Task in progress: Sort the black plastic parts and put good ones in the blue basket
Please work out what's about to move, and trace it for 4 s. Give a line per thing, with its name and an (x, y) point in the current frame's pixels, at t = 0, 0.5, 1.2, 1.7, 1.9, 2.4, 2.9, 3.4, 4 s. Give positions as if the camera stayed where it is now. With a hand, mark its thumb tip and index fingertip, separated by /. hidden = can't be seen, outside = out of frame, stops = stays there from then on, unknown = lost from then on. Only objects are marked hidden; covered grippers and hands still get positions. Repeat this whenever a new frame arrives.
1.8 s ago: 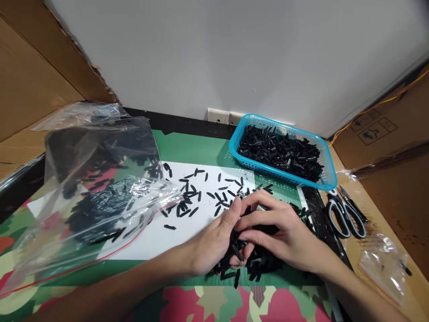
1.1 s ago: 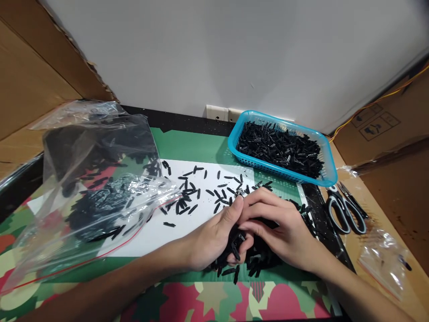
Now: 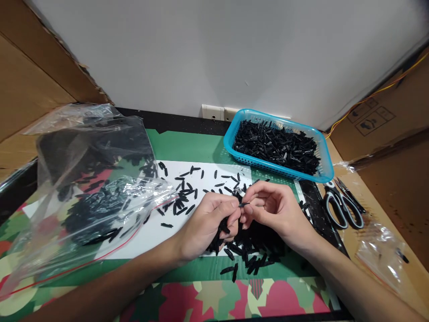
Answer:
small black plastic part: (243, 205) (243, 204) (256, 187) hidden hidden hidden hidden hidden hidden
left hand: (246, 201)/(230, 227) (245, 198)/(228, 224) (237, 189)/(232, 217) (238, 192)/(230, 222) (240, 198)/(230, 223) (244, 201)/(232, 225) (240, 197)/(233, 224) (234, 190)/(239, 213) (239, 191)/(242, 223)
right hand: (242, 213)/(246, 204) (239, 216)/(243, 204) (257, 193)/(253, 185) (244, 202)/(241, 206) (242, 200)/(241, 208) (243, 204)/(245, 215) (258, 197)/(256, 203) (241, 214)/(238, 212) (248, 200)/(247, 209)

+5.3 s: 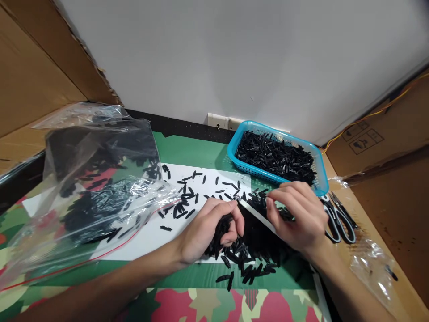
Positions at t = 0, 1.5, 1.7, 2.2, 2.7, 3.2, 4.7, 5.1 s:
small black plastic part: hidden (240, 207) (241, 206) (245, 207) (250, 205) hidden hidden hidden
left hand: (240, 200)/(241, 236) (240, 201)/(234, 226) (240, 200)/(236, 225) (243, 202)/(239, 228) (236, 201)/(239, 228) (227, 195)/(245, 228) (241, 198)/(232, 222) (241, 199)/(232, 223)
right hand: (268, 203)/(265, 205) (248, 211)/(246, 212) (248, 210)/(245, 210) (250, 204)/(247, 204) (256, 204)/(256, 202) (297, 170)/(292, 167) (244, 209)/(242, 205) (245, 211)/(244, 205)

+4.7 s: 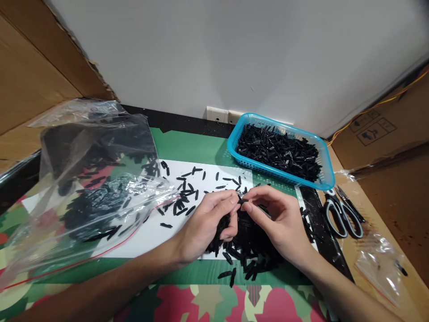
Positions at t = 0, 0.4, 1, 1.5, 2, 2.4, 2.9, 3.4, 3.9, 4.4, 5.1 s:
small black plastic part: (241, 201) (243, 202) (245, 203) (245, 204) (244, 203) (243, 201) (242, 201) (242, 208) (241, 215) (242, 213) (244, 220)
left hand: (241, 193)/(232, 218) (241, 195)/(232, 219) (241, 197)/(234, 220) (244, 198)/(235, 221) (240, 197)/(235, 217) (240, 195)/(236, 219) (239, 194)/(234, 216) (242, 200)/(235, 221) (242, 205)/(236, 229) (239, 211)/(235, 233) (244, 213)/(235, 234)
right hand: (244, 205)/(242, 200) (245, 207)/(245, 201) (248, 209)/(245, 203) (249, 208)/(244, 206) (249, 206)/(247, 200) (248, 205)/(244, 201) (247, 208)/(244, 202) (248, 212)/(243, 216) (244, 217)/(240, 230) (240, 226)/(237, 233) (241, 226)/(243, 234)

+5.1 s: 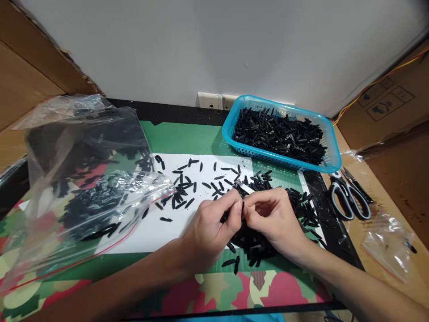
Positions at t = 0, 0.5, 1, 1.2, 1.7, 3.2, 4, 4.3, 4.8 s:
handful of black plastic parts: (223, 218) (224, 223) (220, 214) (220, 215) (224, 222) (221, 222) (213, 225) (216, 227) (217, 226)
small black plastic part: (243, 210) (236, 202) (238, 201) (240, 204) hidden hidden hidden hidden hidden
left hand: (242, 204)/(233, 225) (238, 189)/(230, 213) (238, 193)/(229, 214) (240, 197)/(232, 222) (237, 192)/(226, 217) (230, 183)/(235, 203) (239, 187)/(231, 205) (244, 191)/(236, 207) (246, 195)/(238, 212)
right hand: (239, 216)/(242, 225) (238, 208)/(238, 221) (237, 205)/(237, 222) (238, 212)/(244, 226) (234, 214)/(239, 214) (237, 209)/(230, 213) (243, 193)/(239, 188) (241, 195)/(240, 194) (244, 191)/(243, 199)

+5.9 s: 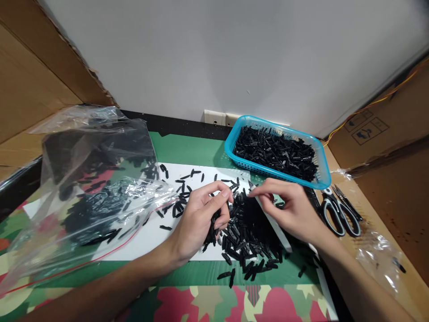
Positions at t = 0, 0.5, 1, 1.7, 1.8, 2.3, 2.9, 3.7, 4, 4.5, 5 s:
long flat white tool: (273, 221) (233, 219) (238, 231) (306, 246) (305, 249) (300, 249) (293, 259) (289, 229) (296, 236) (295, 243) (279, 262)
left hand: (233, 188)/(231, 204) (237, 198)/(235, 217) (241, 199)/(244, 215) (240, 200)/(244, 217) (239, 202)/(240, 224) (238, 201)/(231, 229) (237, 209)/(244, 215) (235, 193)/(239, 206) (236, 194)/(241, 204) (237, 201)/(238, 224) (237, 207)/(232, 233)
right hand: (261, 197)/(250, 201) (252, 211)/(236, 208) (257, 212)/(251, 216) (254, 217)/(256, 220) (255, 217)/(257, 221) (254, 216)/(254, 222) (250, 220)/(253, 234) (259, 199)/(259, 204) (256, 206)/(258, 212) (251, 215)/(255, 220) (249, 220)/(246, 233)

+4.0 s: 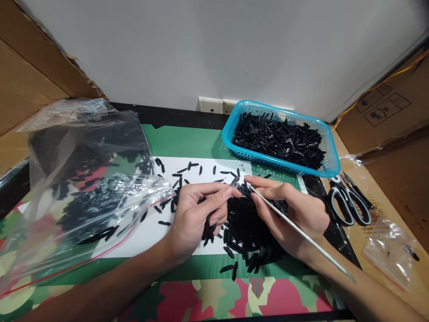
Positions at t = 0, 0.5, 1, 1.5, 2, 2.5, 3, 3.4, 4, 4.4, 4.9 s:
handful of black plastic parts: (208, 225) (209, 221) (210, 218) (210, 229) (206, 229) (207, 234) (209, 234) (211, 236) (210, 235) stops
long flat white tool: (300, 232) (300, 239) (281, 260) (296, 234) (270, 215) (243, 221) stops
small black plastic part: hidden (235, 187) (237, 193) (239, 197) (241, 201) (243, 206) (244, 205) (247, 206) (244, 204) (244, 204) (243, 200)
left hand: (233, 188)/(240, 198) (235, 195)/(237, 219) (236, 201)/(231, 228) (237, 193)/(246, 200) (235, 192)/(241, 206) (241, 204)/(242, 225) (242, 202)/(245, 220) (244, 206)/(249, 224) (241, 202)/(244, 220) (243, 202)/(247, 221) (239, 199)/(242, 216)
right hand: (256, 199)/(258, 206) (250, 209)/(254, 215) (248, 214)/(245, 229) (254, 199)/(258, 210) (259, 187)/(249, 186) (246, 198)/(244, 209) (246, 203)/(247, 214) (248, 199)/(249, 215) (245, 203)/(248, 215) (246, 200)/(246, 216) (244, 202)/(244, 209)

